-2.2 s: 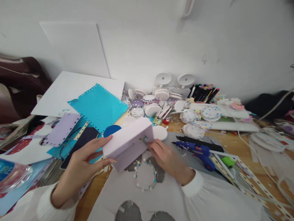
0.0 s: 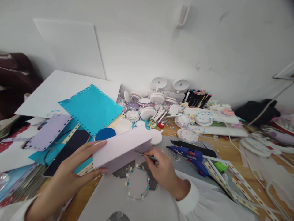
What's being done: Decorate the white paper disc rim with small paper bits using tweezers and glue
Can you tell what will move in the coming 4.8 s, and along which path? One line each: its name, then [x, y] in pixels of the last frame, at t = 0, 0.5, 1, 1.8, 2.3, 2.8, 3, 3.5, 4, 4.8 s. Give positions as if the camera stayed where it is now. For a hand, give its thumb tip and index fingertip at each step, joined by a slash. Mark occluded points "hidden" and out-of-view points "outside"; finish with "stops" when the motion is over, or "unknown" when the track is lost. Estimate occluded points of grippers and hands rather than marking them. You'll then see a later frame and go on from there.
teal tweezers: [147, 155] [153, 156] [167, 160] [180, 168] [167, 177] [162, 182] [166, 180] [170, 185] [171, 186] [177, 172]
small blue paper star: hidden hidden hidden hidden hidden hidden hidden [147, 183] [147, 183] [153, 168]
right hand: [147, 156]/[145, 157] [152, 155]/[150, 157] [164, 160]/[163, 160] [178, 165]/[177, 168] [168, 173]/[168, 178] [166, 178]/[166, 181] [169, 178]/[169, 179] [170, 183]/[169, 185] [171, 186]/[170, 186] [179, 169]/[178, 171]

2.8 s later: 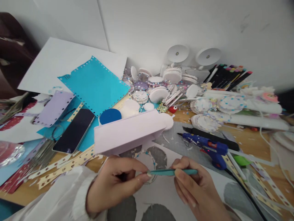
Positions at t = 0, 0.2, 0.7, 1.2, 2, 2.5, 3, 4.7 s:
teal tweezers: [172, 173] [177, 171] [182, 178] [184, 180] [192, 165] outside outside [138, 190]
blue hot glue gun: [209, 146] [209, 146] [209, 146] [209, 146] [209, 146] [209, 146] [209, 146] [205, 159]
small blue paper star: hidden hidden [154, 172] [155, 171] [162, 156] [157, 197] [129, 209] [144, 164]
left hand: [147, 176]/[149, 181] [147, 175]/[149, 181] [148, 170]/[150, 177] [148, 168]/[149, 176] [147, 171]/[150, 176] outside outside [139, 187]/[123, 194]
right hand: [177, 169]/[176, 172] [181, 169]/[180, 170] [183, 177]/[181, 177] [183, 180]/[183, 179] [196, 163]/[194, 164] outside outside [193, 161]/[197, 170]

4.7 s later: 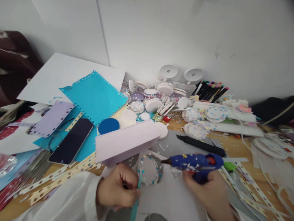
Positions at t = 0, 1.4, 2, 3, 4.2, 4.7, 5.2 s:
teal tweezers: [137, 198] [139, 202] [138, 203] outside [197, 210] [184, 204] [174, 199]
blue hot glue gun: [195, 164] [183, 174] [184, 175] [202, 152] stops
small blue paper star: [142, 172] [146, 177] [146, 177] [144, 186] [162, 177] [156, 178] [151, 179]
left hand: [138, 195]/[122, 203] [137, 200]/[123, 200] [137, 199]/[124, 202] [143, 216]/outside [151, 175]/[144, 185] [149, 179]/[143, 187] [148, 172]/[146, 184]
right hand: [186, 166]/[190, 175] [178, 175]/[177, 173] [179, 175]/[178, 173] [229, 195]/[235, 189] [190, 194]/[201, 214] unknown

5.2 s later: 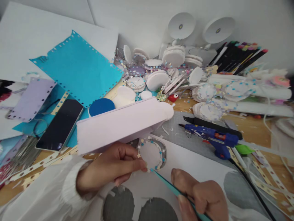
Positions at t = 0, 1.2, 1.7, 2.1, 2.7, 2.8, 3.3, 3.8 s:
teal tweezers: [180, 195] [174, 193] [224, 180] [202, 166] [187, 170] [183, 172] [170, 182] [210, 172]
white paper disc with decorated rim: [151, 155] [151, 155] [149, 160] [142, 181] outside outside outside [134, 209]
small blue paper star: [152, 170] [151, 170] [148, 176] [140, 207] outside outside outside outside
left hand: [147, 162]/[145, 174] [150, 161]/[144, 173] [146, 166]/[140, 176] [137, 197]/[128, 203] outside outside outside outside
right hand: [184, 191]/[196, 213] [170, 192]/outside [211, 171]/[222, 178] [193, 160]/[198, 158] [173, 168]/[173, 169] [171, 171]/[172, 174] [161, 180]/[163, 190] [195, 168]/[202, 174]

